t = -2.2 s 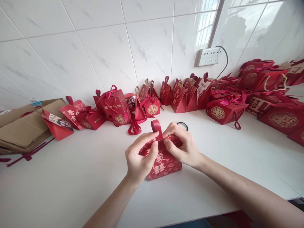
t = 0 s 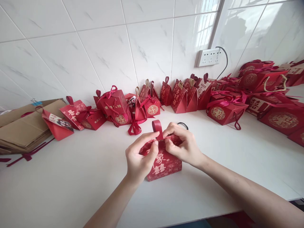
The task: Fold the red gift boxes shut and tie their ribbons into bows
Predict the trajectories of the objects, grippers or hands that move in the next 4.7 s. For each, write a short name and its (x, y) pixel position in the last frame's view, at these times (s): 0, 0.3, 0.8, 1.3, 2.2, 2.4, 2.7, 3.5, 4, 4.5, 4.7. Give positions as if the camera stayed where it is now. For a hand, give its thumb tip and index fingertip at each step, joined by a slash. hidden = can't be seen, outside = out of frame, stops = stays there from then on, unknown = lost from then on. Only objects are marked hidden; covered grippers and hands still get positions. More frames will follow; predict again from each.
left hand: (156, 141)/(160, 134) (156, 141)/(160, 133) (157, 142)/(159, 133) (157, 141)/(158, 134) (156, 141)/(159, 142) (157, 140)/(159, 142) (158, 142)/(158, 144) (163, 147)/(161, 145) (159, 142)/(161, 145) (156, 141)/(160, 143) (156, 141)/(160, 144)

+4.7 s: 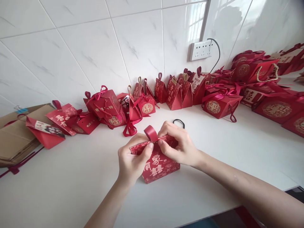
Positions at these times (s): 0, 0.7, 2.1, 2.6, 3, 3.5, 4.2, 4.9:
left hand: (151, 142)/(155, 145) (154, 141)/(157, 147) (153, 141)/(154, 148) (153, 140)/(155, 147) (154, 141)/(156, 146) (154, 142)/(157, 145) (153, 143)/(155, 144) (156, 145)/(156, 145)

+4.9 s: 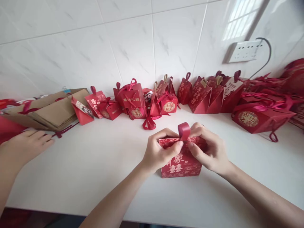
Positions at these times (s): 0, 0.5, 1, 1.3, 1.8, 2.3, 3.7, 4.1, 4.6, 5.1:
left hand: (183, 142)/(181, 142) (182, 142)/(181, 143) (181, 140)/(181, 142) (180, 140)/(180, 143) (180, 139)/(179, 143) (180, 139)/(179, 141) (180, 139)/(177, 147) (179, 140)/(177, 148) (180, 140)/(180, 146) (181, 140)/(183, 143)

